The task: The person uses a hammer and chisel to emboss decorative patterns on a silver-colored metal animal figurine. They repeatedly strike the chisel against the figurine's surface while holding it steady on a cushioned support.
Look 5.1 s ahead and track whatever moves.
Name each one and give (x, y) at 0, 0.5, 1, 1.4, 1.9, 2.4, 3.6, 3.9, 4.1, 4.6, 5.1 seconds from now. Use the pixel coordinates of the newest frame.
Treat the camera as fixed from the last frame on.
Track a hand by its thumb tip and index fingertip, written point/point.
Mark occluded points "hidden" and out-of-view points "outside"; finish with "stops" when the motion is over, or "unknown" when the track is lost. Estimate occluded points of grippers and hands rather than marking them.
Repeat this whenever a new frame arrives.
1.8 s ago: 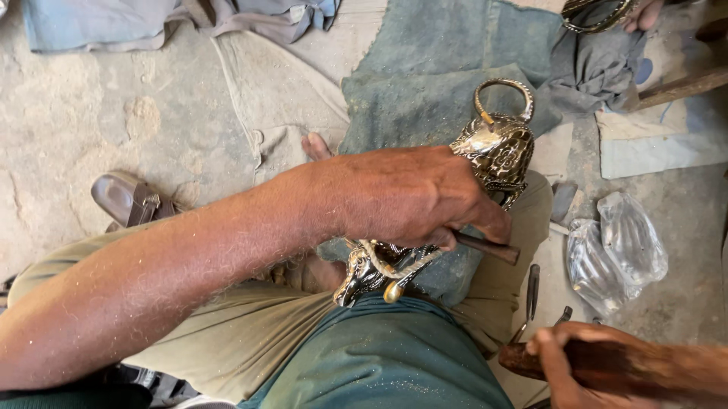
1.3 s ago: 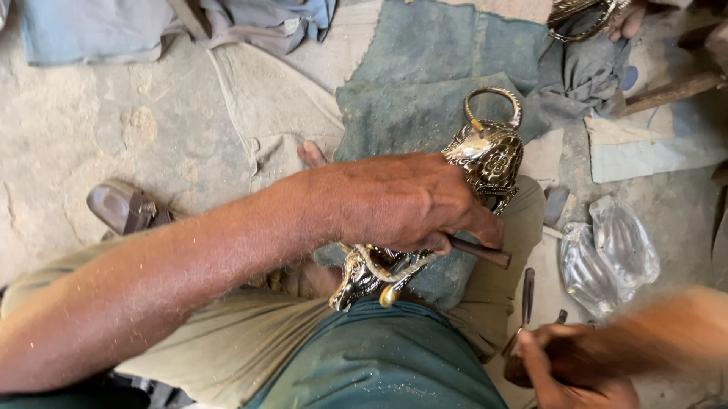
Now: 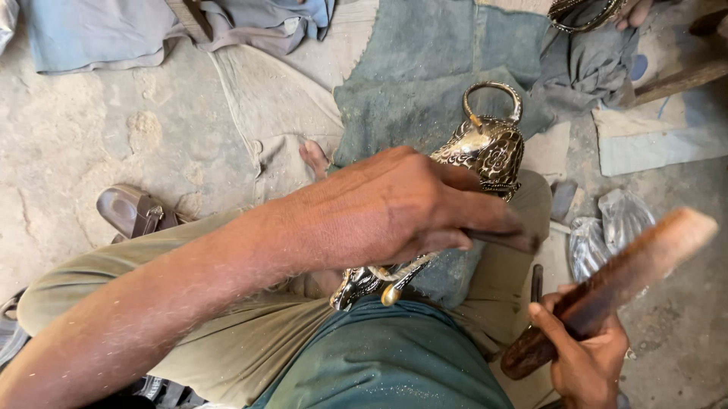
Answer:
small dark metal chisel: (498, 237) (461, 224) (464, 240) (447, 216) (456, 230) (463, 235) (467, 242) (467, 243) (464, 246) (464, 248) (467, 235)
wooden mallet stick: (609, 290) (652, 281) (534, 261) (627, 259) (581, 243) (601, 260) (649, 314) (647, 328) (576, 287) (643, 348) (626, 300)
left hand: (477, 259)/(528, 226) (446, 246)/(485, 213) (449, 256)/(489, 234) (433, 240)/(455, 206) (440, 250)/(476, 217) (440, 252)/(481, 221) (447, 254)/(493, 232) (446, 256)/(496, 236) (440, 256)/(490, 232) (440, 257)/(491, 236) (447, 254)/(486, 221)
right hand: (538, 309)/(562, 291) (574, 283)/(601, 271) (546, 282)/(557, 279) (565, 287)/(607, 255) (536, 291)/(555, 278) (552, 293)/(580, 280) (552, 291)/(582, 290) (559, 297)/(578, 298) (543, 306)/(566, 298) (550, 305)/(584, 308) (566, 303)/(601, 278)

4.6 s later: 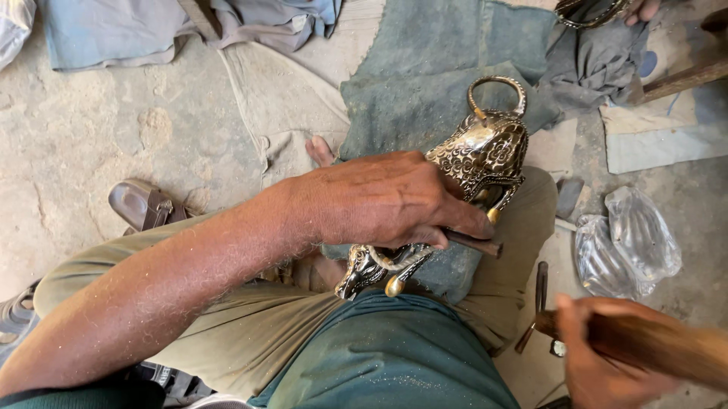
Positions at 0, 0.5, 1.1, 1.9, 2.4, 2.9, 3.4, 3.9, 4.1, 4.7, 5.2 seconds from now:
small dark metal chisel: (469, 242) (472, 229) (470, 229) (441, 199) (441, 203) (375, 152) (432, 181) (435, 187) (428, 182) (441, 186) (447, 194)
wooden mallet stick: (648, 344) (632, 297) (615, 264) (627, 243) (549, 196) (621, 275) (637, 235) (582, 116) (603, 92) (632, 175) (620, 170)
left hand: (444, 251)/(495, 231) (451, 248)/(490, 215) (450, 248)/(495, 228) (428, 224)/(441, 184) (430, 228)/(448, 185) (397, 185)/(384, 135) (427, 206)/(441, 162) (425, 212)/(437, 170) (430, 209)/(437, 168) (435, 213)/(453, 167) (442, 220)/(462, 178)
right hand: (555, 301)/(589, 305) (571, 300)/(607, 275) (527, 281)/(551, 266) (545, 272)/(564, 259) (581, 236)/(590, 204) (545, 270)/(572, 240) (587, 226)/(623, 196) (554, 191)/(564, 174) (550, 176)/(562, 144) (567, 207)/(589, 193) (570, 222)/(589, 201)

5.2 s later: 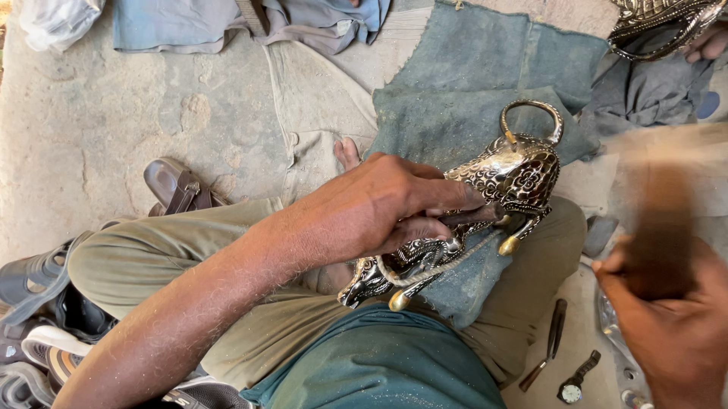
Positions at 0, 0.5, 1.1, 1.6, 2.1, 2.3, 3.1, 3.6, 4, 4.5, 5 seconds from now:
small dark metal chisel: (466, 216) (462, 180) (477, 215) (482, 216) (488, 221) (492, 225) (499, 234) (498, 235) (498, 237) (503, 217) (434, 173)
wooden mallet stick: (662, 216) (678, 241) (617, 234) (619, 231) (725, 282) outside (628, 278) (702, 304) (628, 290) (699, 298) (716, 259)
left hand: (458, 242)/(485, 202) (451, 209)/(472, 165) (461, 236)/(503, 199) (467, 236)/(511, 197) (471, 243)/(520, 204) (468, 244)/(517, 208) (466, 253)/(529, 226) (469, 254)/(526, 225) (471, 252)/(534, 223) (484, 238)/(534, 210) (450, 204)/(418, 191)
right hand: (598, 264)/(622, 245) (596, 265)/(625, 245) (631, 281)/(656, 262) (625, 281)/(650, 261) (622, 293)/(643, 286) (621, 294)/(645, 291) (617, 310)/(638, 298) (624, 311)/(648, 305) (628, 321)/(654, 306) (602, 312)/(629, 295) (612, 273)/(644, 258)

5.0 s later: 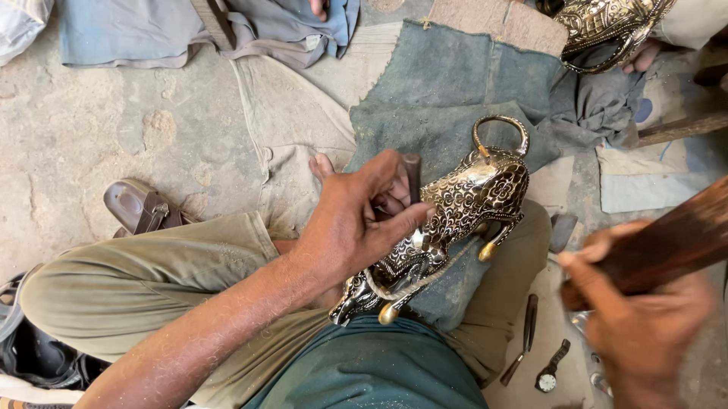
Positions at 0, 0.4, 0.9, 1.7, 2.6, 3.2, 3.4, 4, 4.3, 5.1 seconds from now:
small dark metal chisel: (412, 184) (408, 182) (417, 184) (416, 186) (464, 209) (480, 233) (345, 138) (268, 160) (402, 167) (410, 157)
wooden mallet stick: (660, 250) (588, 70) (496, 124) (671, 282) (681, 316) (573, 267) (628, 300) (515, 271) (518, 269) (529, 77)
left hand: (428, 214)/(397, 202) (424, 208)/(395, 201) (430, 216)/(416, 186) (429, 221)/(431, 199) (455, 235)/(479, 188) (471, 257)/(503, 220) (349, 174)/(347, 159) (286, 182)/(279, 163) (412, 201)/(401, 179) (418, 186)/(411, 140)
right hand: (575, 268)/(601, 252) (650, 160)/(642, 137) (598, 167)/(566, 135) (615, 278)/(621, 258) (629, 290)/(653, 277) (576, 338)/(592, 318) (540, 315)/(560, 306) (485, 286)/(491, 282) (488, 287)/(496, 279) (598, 150)/(593, 120)

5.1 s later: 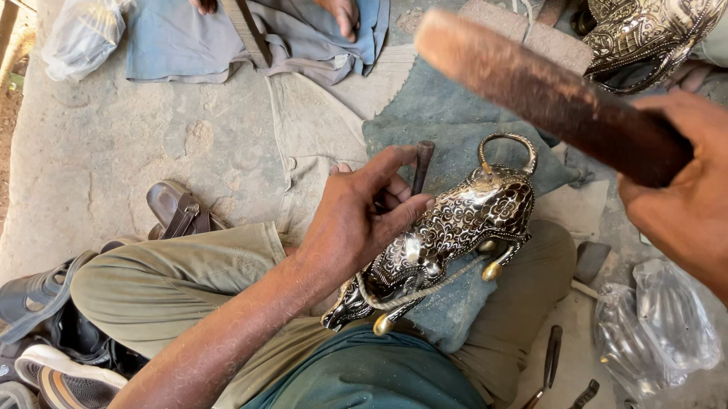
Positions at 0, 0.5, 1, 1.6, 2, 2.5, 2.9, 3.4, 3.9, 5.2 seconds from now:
small dark metal chisel: (420, 173) (422, 174) (430, 177) (439, 181) (445, 184) (452, 187) (456, 197) (448, 192) (454, 199) (470, 210)
wooden mallet stick: (552, 97) (515, 106) (608, 99) (552, 137) (554, 166) (604, 137) (584, 181) (643, 165) (593, 135) (701, 201)
left hand: (426, 202)/(421, 156) (427, 207)/(427, 159) (433, 210)/(437, 158) (435, 217)/(445, 169) (439, 219)/(457, 168) (443, 220)/(466, 171) (450, 224)/(474, 173) (447, 225)/(463, 181) (447, 231)/(469, 183) (453, 239)/(492, 197)
right hand: (627, 175)/(620, 142) (608, 181)/(589, 135) (599, 179)/(613, 138) (623, 220)/(620, 178) (627, 234)/(613, 198) (618, 234)/(635, 220) (643, 254)/(639, 222) (646, 265)/(661, 243) (609, 235)/(619, 200) (644, 295)/(663, 260)

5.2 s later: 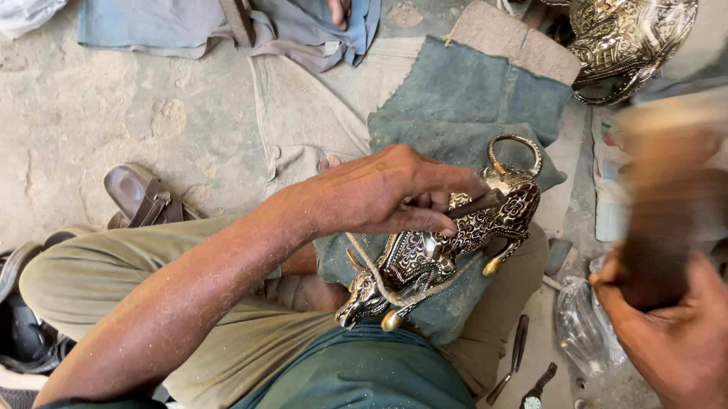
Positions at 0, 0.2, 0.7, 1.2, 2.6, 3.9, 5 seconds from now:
small dark metal chisel: (471, 207) (472, 208) (476, 212) (478, 217) (464, 189) (462, 209) (438, 215)
wooden mallet stick: (663, 204) (612, 212) (686, 233) (657, 229) (652, 254) (575, 211) (636, 272)
left hand: (455, 235)/(492, 196) (457, 237)/(493, 199) (460, 238)/(501, 203) (462, 240)/(502, 200) (447, 222)/(462, 175) (455, 234)/(475, 191) (428, 243)/(441, 205)
right hand: (612, 287)/(630, 255) (602, 282)/(612, 253) (599, 277)/(625, 249) (599, 288)/(620, 264) (622, 232)/(627, 229) (616, 256)/(626, 241) (572, 280)/(604, 264)

